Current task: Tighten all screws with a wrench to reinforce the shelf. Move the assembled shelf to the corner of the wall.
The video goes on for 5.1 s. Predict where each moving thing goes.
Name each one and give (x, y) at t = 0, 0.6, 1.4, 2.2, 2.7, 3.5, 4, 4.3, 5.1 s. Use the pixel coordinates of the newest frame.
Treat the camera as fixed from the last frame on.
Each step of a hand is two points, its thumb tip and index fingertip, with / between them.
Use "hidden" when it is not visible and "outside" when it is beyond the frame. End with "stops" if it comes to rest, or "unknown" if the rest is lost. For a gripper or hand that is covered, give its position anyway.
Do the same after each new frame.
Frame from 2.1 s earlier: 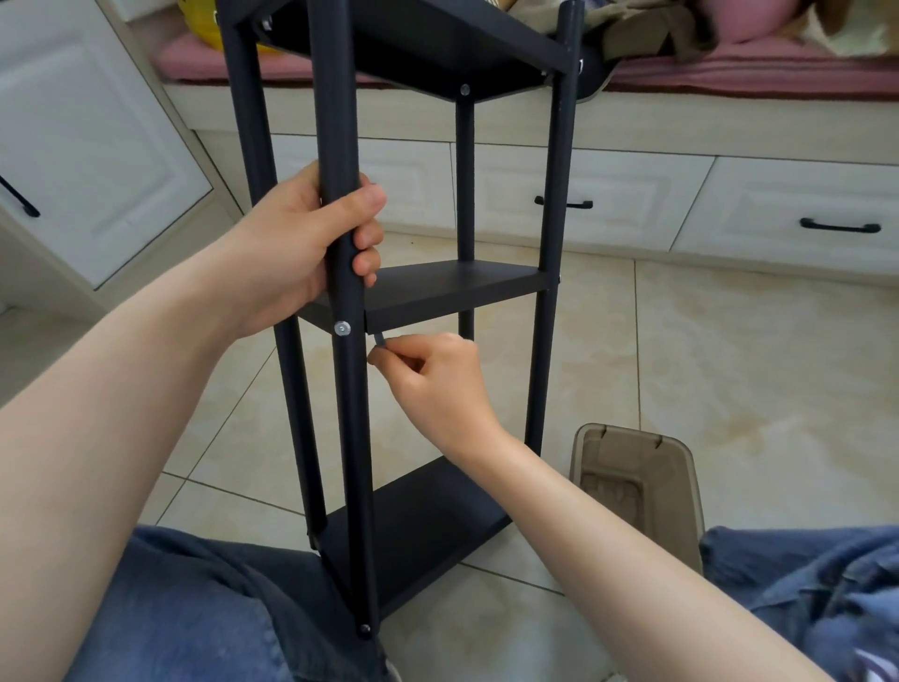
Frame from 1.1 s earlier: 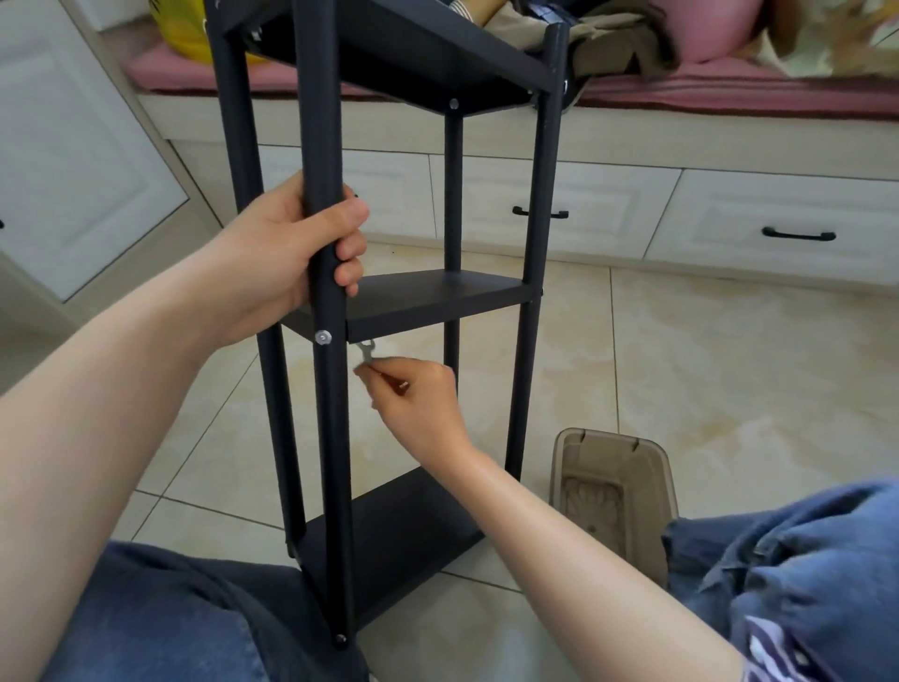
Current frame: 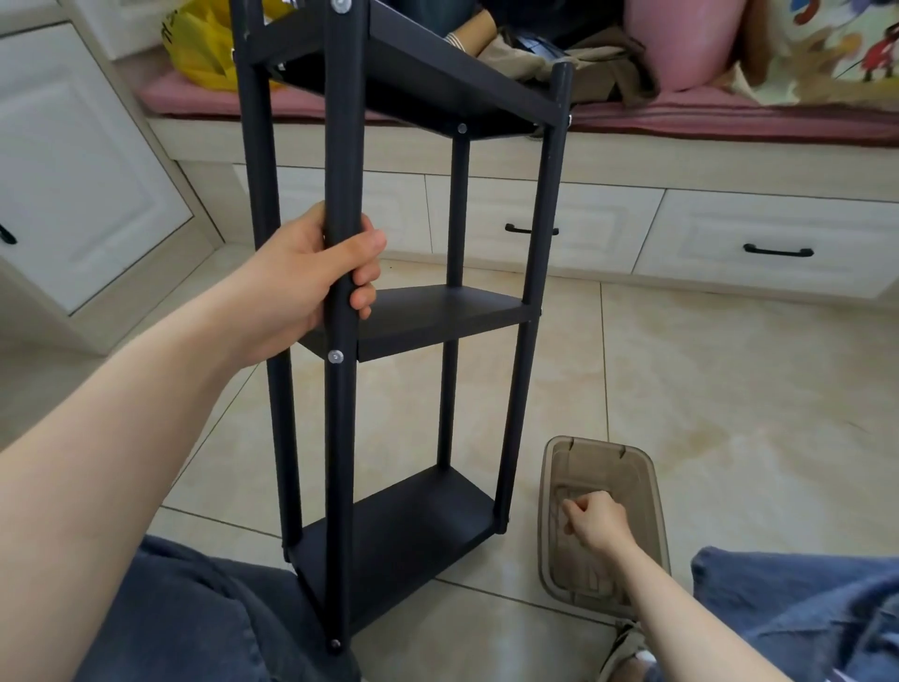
black three-tier shelf: (414, 321) (416, 317) (409, 235) outside hidden hidden hidden hidden hidden
small silver wrench: (570, 506) (569, 525) (569, 525) (569, 525) (569, 525) (569, 525) (569, 525) (569, 525) hidden
left hand: (385, 232)/(370, 240) (368, 241)/(355, 252) (320, 160)/(313, 173) outside unknown
right hand: (568, 501)/(570, 531) (560, 249)/(579, 244) (509, 156)/(518, 143) outside unknown

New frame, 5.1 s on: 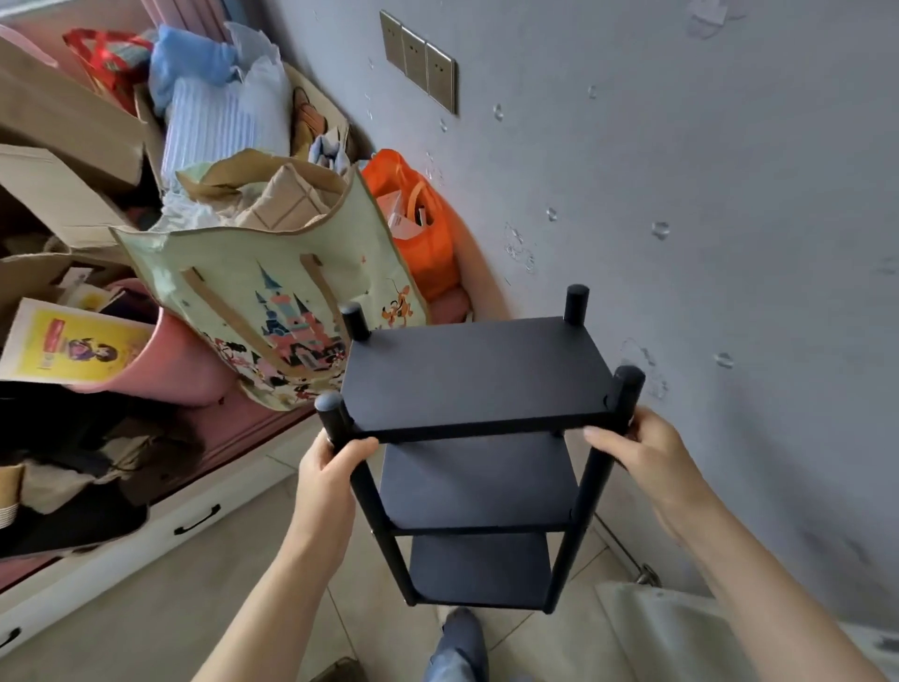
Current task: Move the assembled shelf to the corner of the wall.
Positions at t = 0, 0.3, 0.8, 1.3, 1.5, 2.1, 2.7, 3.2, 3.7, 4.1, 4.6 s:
black three-tier shelf: (478, 457) (479, 384) (485, 379) (481, 379) (481, 377) (475, 382) (476, 382) (490, 360) (481, 342) stops
left hand: (377, 443)/(379, 421) (404, 375)/(399, 382) (420, 379)/(419, 385) (426, 375)/(421, 374) (426, 374)/(424, 371) (421, 390)/(399, 388) (459, 398)/(425, 386) (466, 363)/(445, 346) (460, 340)/(444, 322) (458, 337)/(438, 322) (474, 366)/(480, 373)
right hand: (582, 430)/(589, 433) (570, 366)/(559, 386) (547, 407)/(546, 405) (530, 421)/(521, 409) (527, 423)/(520, 412) (526, 369)/(530, 372) (478, 363)/(487, 345) (494, 348)/(516, 332) (492, 335)/(515, 319) (502, 333)/(513, 317) (533, 367)/(549, 383)

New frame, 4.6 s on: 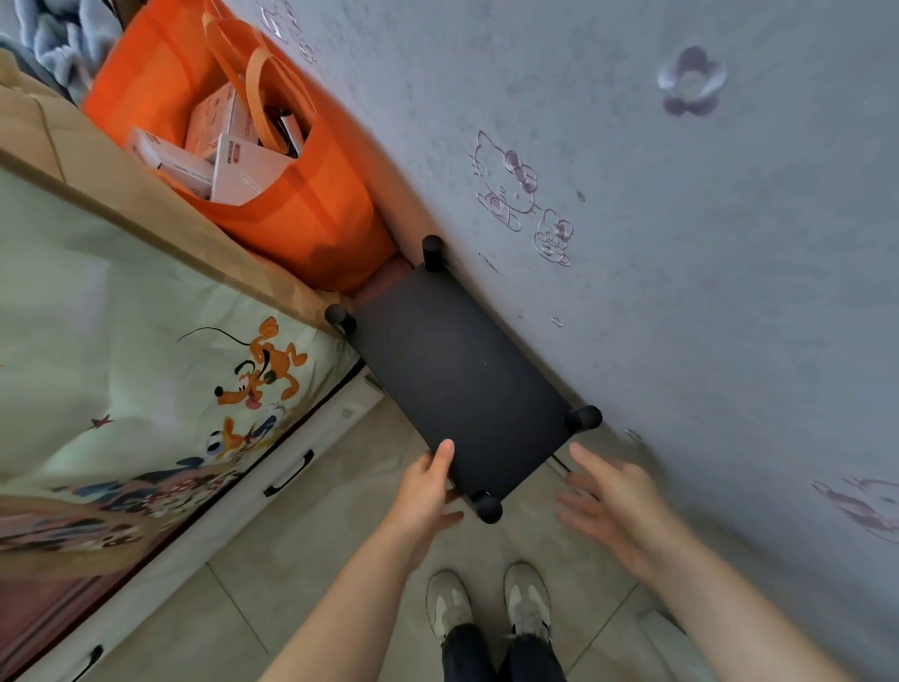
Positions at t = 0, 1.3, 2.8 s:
left hand: (448, 442)/(462, 451) (369, 341)/(322, 349) (356, 342)/(335, 319)
right hand: (568, 449)/(593, 453) (564, 401)/(551, 411) (560, 442)/(564, 418)

